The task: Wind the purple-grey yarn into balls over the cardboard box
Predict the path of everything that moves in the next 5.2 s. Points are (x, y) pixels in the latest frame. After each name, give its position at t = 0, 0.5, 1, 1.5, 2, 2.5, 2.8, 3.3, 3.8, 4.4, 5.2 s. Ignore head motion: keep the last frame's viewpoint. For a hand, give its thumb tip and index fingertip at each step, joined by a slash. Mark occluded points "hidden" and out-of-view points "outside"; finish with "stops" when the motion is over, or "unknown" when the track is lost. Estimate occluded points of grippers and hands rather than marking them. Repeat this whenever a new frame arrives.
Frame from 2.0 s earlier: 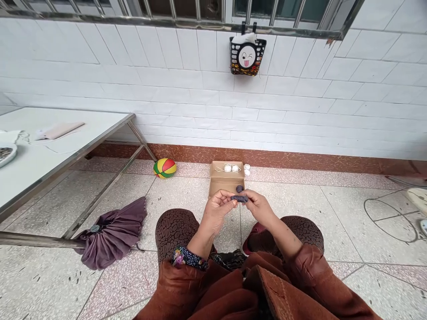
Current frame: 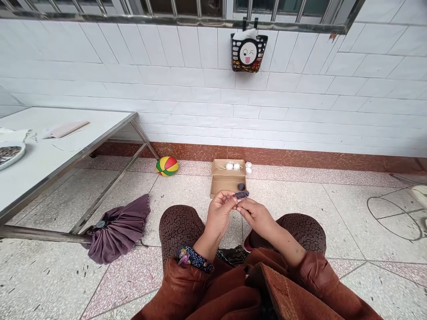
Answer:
small oblong purple-grey yarn bundle: (241, 195) (245, 201) (242, 198) (244, 197) (241, 201) (243, 200) (236, 200) (240, 202) (240, 204) (236, 200) (241, 202)
left hand: (238, 199)/(233, 196) (243, 204)/(239, 202) (239, 200)/(235, 198) (244, 203)/(241, 198) (242, 206)/(241, 202) (244, 206)/(239, 200) (238, 204)/(233, 200) (242, 206)/(236, 203) (242, 210)/(238, 204) (238, 204)/(231, 201) (243, 206)/(238, 201)
right hand: (239, 208)/(235, 212) (247, 193)/(243, 195) (242, 206)/(245, 209) (244, 200)/(245, 207) (245, 196)/(244, 200) (241, 207)/(238, 209) (240, 209)/(238, 212) (245, 205)/(243, 210) (249, 202)/(245, 204) (241, 215)/(238, 219) (242, 209)/(240, 214)

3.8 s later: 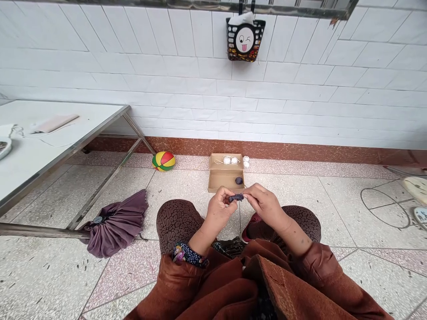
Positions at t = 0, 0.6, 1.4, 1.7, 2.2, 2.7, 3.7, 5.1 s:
left hand: (238, 203)/(234, 197) (234, 197)/(228, 195) (239, 199)/(234, 194) (237, 200)/(235, 195) (239, 200)/(234, 195) (240, 203)/(235, 199) (240, 200)/(238, 186) (236, 196)/(232, 192)
right hand: (245, 195)/(241, 197) (237, 208)/(234, 211) (238, 202)/(236, 207) (240, 204)/(235, 205) (239, 199)/(237, 201) (241, 199)/(237, 200) (243, 189)/(241, 193) (237, 205)/(234, 207)

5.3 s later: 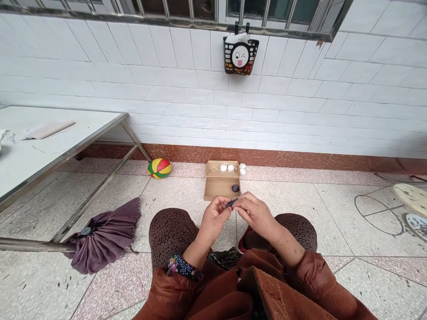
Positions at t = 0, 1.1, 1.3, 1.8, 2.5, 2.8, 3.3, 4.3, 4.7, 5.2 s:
small oblong purple-grey yarn bundle: (232, 203) (230, 203) (233, 206) (232, 202) (232, 203) (230, 207) (227, 180) (235, 160) (233, 158) (238, 161)
left hand: (235, 208)/(231, 203) (232, 207)/(227, 204) (235, 211)/(231, 208) (233, 207)/(226, 204) (233, 210)/(226, 207) (233, 212)/(227, 208) (228, 186)/(222, 181) (233, 161)/(228, 158) (234, 161)/(229, 158) (237, 162)/(232, 160)
right hand: (237, 208)/(232, 209) (235, 215)/(230, 216) (238, 202)/(235, 203) (233, 214)/(231, 218) (235, 209)/(234, 213) (234, 203)/(232, 205) (228, 206)/(226, 208) (232, 154)/(231, 158) (234, 162)/(232, 164) (235, 170)/(234, 173)

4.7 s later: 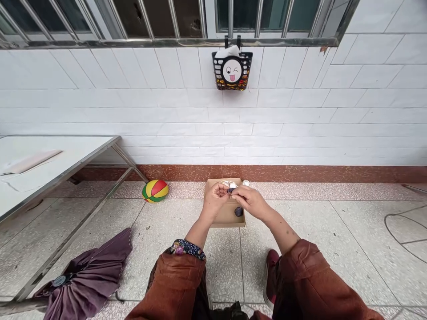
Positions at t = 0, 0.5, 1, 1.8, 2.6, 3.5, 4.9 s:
small oblong purple-grey yarn bundle: (231, 190) (238, 192) (237, 200) (239, 206) (232, 193) (236, 204) (225, 196)
left hand: (232, 194)/(227, 190) (237, 195)/(230, 192) (238, 205)/(233, 201) (236, 208)/(231, 205) (232, 198)/(230, 194) (235, 207)/(231, 203) (226, 199)/(225, 194)
right hand: (232, 196)/(230, 198) (235, 203)/(234, 206) (238, 197)/(237, 200) (236, 194)/(235, 198) unknown

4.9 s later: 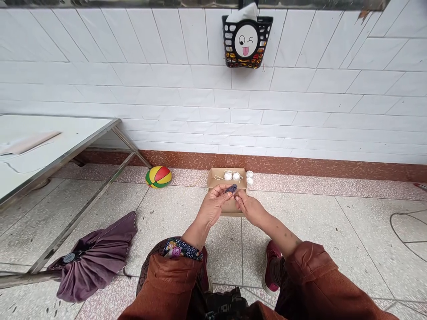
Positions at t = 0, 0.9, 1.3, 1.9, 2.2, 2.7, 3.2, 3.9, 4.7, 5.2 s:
small oblong purple-grey yarn bundle: (231, 189) (229, 190) (239, 196) (241, 202) (233, 191) (238, 198) (235, 196) (231, 195) (237, 201) (231, 193)
left hand: (232, 193)/(231, 187) (232, 194)/(227, 189) (239, 200)/(235, 195) (241, 205)/(237, 199) (234, 195)/(229, 190) (238, 202)/(234, 196) (237, 201)/(234, 197) (233, 199)/(230, 194) (237, 205)/(232, 200) (230, 198)/(227, 192)
right hand: (236, 198)/(235, 201) (232, 205)/(229, 208) (240, 191)/(240, 195) (244, 187)/(243, 191) (233, 202)/(230, 206) (240, 190)/(239, 194) (238, 196)/(236, 199) (235, 200)/(233, 202) (238, 194)/(236, 197) (232, 205)/(230, 208)

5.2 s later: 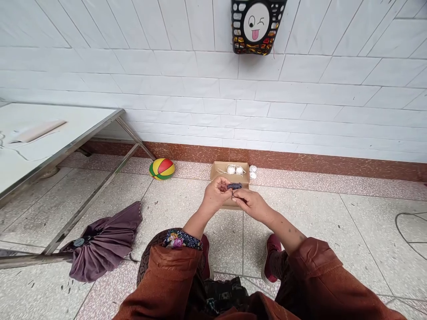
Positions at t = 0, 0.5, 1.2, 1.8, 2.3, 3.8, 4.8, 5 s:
small oblong purple-grey yarn bundle: (234, 187) (240, 190) (242, 195) (243, 200) (232, 186) (231, 185) (236, 188) (233, 187)
left hand: (233, 191)/(230, 185) (237, 195)/(233, 189) (239, 199)/(236, 192) (240, 203)/(238, 197) (229, 190)/(226, 185) (229, 190)/(227, 184) (237, 191)/(238, 183) (235, 190)/(236, 183)
right hand: (234, 198)/(233, 202) (240, 189)/(238, 193) (242, 186)/(239, 189) (243, 186)/(241, 190) (232, 199)/(231, 202) (233, 200)/(230, 201) (242, 184)/(241, 188) (240, 189)/(237, 192)

